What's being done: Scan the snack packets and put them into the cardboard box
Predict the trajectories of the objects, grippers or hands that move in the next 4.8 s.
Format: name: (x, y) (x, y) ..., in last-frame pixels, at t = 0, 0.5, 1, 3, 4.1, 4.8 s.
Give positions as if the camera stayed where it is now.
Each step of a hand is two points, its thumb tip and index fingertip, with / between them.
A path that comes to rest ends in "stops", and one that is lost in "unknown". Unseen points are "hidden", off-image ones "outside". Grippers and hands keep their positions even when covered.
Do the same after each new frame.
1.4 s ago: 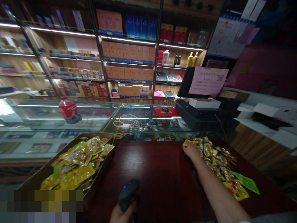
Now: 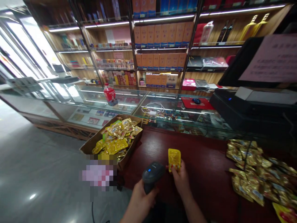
black handheld barcode scanner: (153, 176) (153, 176) (154, 177) (164, 180) (166, 182) (162, 176)
small yellow snack packet: (174, 159) (172, 157) (177, 155) (188, 167) (180, 166) (177, 166)
left hand: (157, 189)/(155, 186) (157, 190)/(155, 188) (156, 191)/(156, 190) (171, 193)/(166, 194) (170, 196)/(167, 196) (167, 188)/(165, 188)
right hand: (172, 164)/(175, 158) (175, 165)/(179, 157) (182, 163)/(182, 156) (194, 161)/(189, 161) (188, 167)/(183, 160) (183, 167)/(180, 159)

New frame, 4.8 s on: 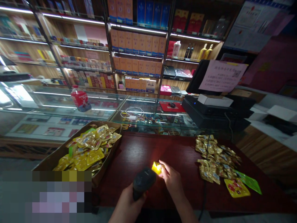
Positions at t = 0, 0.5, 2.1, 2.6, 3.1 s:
gold foil snack packet: hidden hidden (204, 163) (174, 164) (166, 162)
left hand: (148, 193)/(147, 193) (149, 197)/(150, 188) unknown
right hand: (163, 168)/(160, 161) (161, 168)/(162, 159) (204, 167)/(209, 163) (176, 162)/(176, 157) (169, 162)/(171, 159)

